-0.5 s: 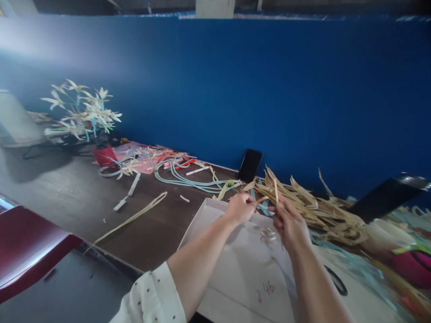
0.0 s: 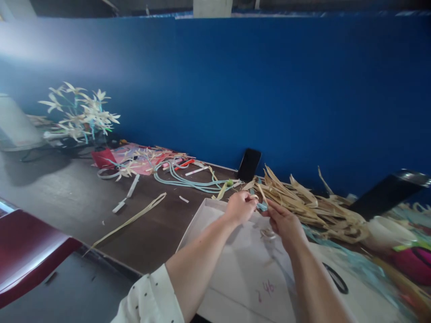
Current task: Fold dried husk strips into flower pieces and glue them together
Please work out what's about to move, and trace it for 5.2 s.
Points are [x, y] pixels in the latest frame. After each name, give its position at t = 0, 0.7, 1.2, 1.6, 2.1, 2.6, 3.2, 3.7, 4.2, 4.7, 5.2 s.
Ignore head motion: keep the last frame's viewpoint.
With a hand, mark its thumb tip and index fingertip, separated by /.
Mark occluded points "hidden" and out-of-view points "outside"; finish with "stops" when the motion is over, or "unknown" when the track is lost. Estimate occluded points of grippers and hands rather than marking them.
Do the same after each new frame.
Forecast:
long pale husk strip: [263, 195] [259, 203] [256, 198] [277, 193] [300, 190] [301, 190] [296, 190] [293, 189] [284, 190] [266, 192] [262, 194]
small folded husk piece: [255, 198] [253, 196] [258, 203] [263, 202] hidden hidden hidden hidden hidden hidden hidden
left hand: [255, 201]/[254, 205] [253, 198]/[253, 201] [256, 205]/[257, 208] [257, 207]/[257, 210] [259, 220]/[256, 224] [265, 242]/[266, 240] [263, 241]/[261, 240] [264, 237]/[261, 236] [261, 211]/[259, 212] [258, 198]/[256, 198] [262, 200]/[260, 200]
right hand: [267, 204]/[265, 198] [263, 210]/[257, 202] [263, 206]/[260, 199] [278, 202]/[278, 196] [296, 199]/[297, 193] [297, 199]/[295, 194] [292, 199]/[291, 193] [290, 199]/[288, 194] [283, 199]/[280, 195] [270, 204]/[265, 197] [267, 205]/[261, 198]

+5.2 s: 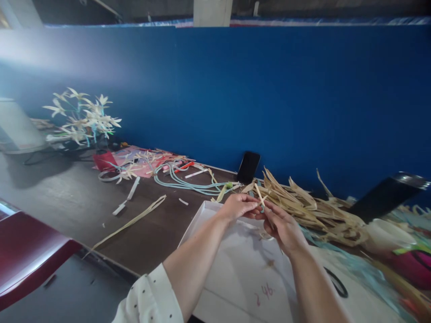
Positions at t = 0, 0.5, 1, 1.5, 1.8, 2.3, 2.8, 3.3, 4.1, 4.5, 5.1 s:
long pale husk strip: [260, 196] [260, 198] [257, 198] [249, 198] [275, 195] [253, 200] [280, 196] [254, 199] [254, 200] [273, 195] [254, 200]
small folded husk piece: [264, 199] [266, 201] [265, 201] [255, 206] [262, 202] [257, 205] [258, 202] [257, 205] [256, 206] [258, 202] [256, 205]
left hand: [260, 203]/[259, 202] [262, 207]/[260, 206] [260, 205]/[259, 207] [252, 205]/[252, 208] stops
right hand: [265, 208]/[260, 200] [265, 208]/[260, 201] [263, 209]/[258, 202] [261, 212]/[254, 202] [279, 208]/[276, 199] [259, 210]/[256, 201] [279, 205]/[279, 196] [261, 209]/[258, 202] [260, 210]/[257, 203] [273, 205]/[273, 198] [259, 209]/[257, 203]

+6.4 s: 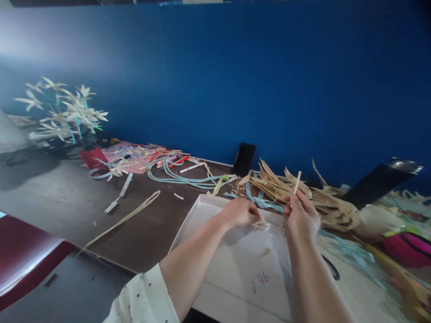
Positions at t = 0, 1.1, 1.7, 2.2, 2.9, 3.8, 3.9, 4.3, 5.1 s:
long pale husk strip: [297, 184] [293, 183] [274, 184] [274, 187] [280, 187] [253, 189] [252, 189] stops
small folded husk piece: hidden hidden hidden [261, 204] [258, 202] [260, 192] [259, 193] [257, 195] [252, 199]
left hand: [258, 219]/[258, 220] [252, 225]/[254, 224] [259, 203]/[254, 204] [262, 204]/[256, 204] [260, 200]/[257, 202] [254, 194]/[254, 197] [254, 195]/[253, 198] [255, 197]/[254, 200] [249, 198]/[252, 203]
right hand: [290, 192]/[293, 187] [288, 192]/[288, 187] [273, 194]/[272, 189] [266, 198]/[262, 196] [265, 196]/[264, 194] [258, 200]/[254, 193] stops

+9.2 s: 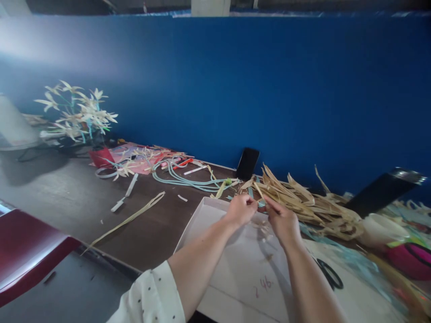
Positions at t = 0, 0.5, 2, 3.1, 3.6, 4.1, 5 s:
long pale husk strip: [259, 191] [288, 187] [284, 188] [263, 191] [256, 193] [252, 194] [253, 195]
left hand: [255, 202]/[256, 206] [260, 207]/[259, 212] [263, 223]/[262, 223] [262, 205]/[261, 205] [258, 202]/[258, 205] [253, 202]/[255, 205] [255, 201]/[257, 204]
right hand: [267, 204]/[266, 197] [285, 199]/[289, 192] [282, 197]/[284, 191] [266, 203]/[264, 198] [262, 205]/[258, 199] stops

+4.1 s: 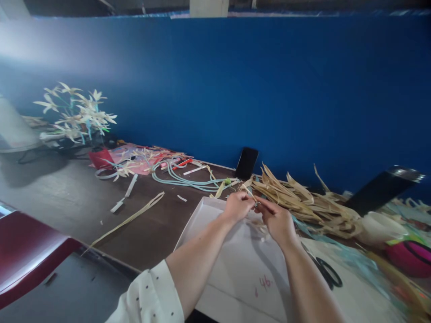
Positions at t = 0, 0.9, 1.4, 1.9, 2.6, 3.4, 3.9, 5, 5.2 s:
long pale husk strip: [251, 194] [252, 195] [269, 189] [250, 195] [252, 195] [321, 186] [265, 196] [267, 194] [267, 193]
right hand: [259, 205]/[255, 197] [258, 205]/[255, 196] [270, 200]/[271, 194] [257, 206]/[255, 198] [259, 206]/[255, 198] [313, 198]/[320, 190] [277, 205]/[272, 199] [277, 197]/[273, 196] [277, 196]/[273, 193]

